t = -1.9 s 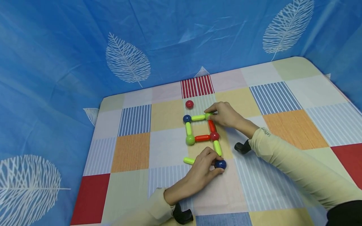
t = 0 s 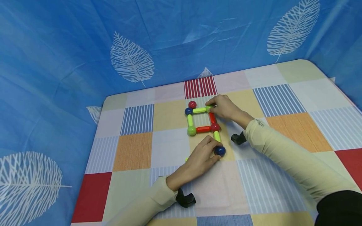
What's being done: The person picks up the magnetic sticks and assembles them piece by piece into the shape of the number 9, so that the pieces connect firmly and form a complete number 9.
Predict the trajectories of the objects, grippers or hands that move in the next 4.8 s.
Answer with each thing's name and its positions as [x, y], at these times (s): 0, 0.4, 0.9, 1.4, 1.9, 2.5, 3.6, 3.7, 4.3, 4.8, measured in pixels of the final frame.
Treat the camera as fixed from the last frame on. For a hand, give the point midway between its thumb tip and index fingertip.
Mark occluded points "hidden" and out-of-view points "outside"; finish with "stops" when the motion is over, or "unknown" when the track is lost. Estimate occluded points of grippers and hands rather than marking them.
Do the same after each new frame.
lime green magnetic stick: [187, 159] [191, 161] [195, 163] [196, 160] [203, 151] [207, 150] [210, 152] stops
left hand: [223, 152] [222, 152] [200, 167] [198, 162] [206, 153] [210, 151] [211, 153] [210, 153] [195, 101] [199, 103]

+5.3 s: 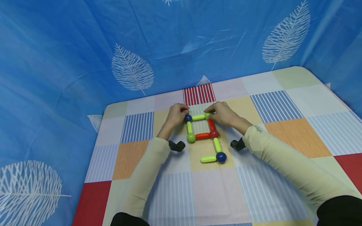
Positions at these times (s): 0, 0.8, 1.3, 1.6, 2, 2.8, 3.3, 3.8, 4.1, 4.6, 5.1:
red magnetic ball: [184, 111] [179, 118] [177, 125] [178, 132] [179, 139] [190, 157] [196, 160] stops
left hand: [190, 109] [182, 116] [181, 123] [182, 131] [184, 139] [194, 157] [202, 159] stops

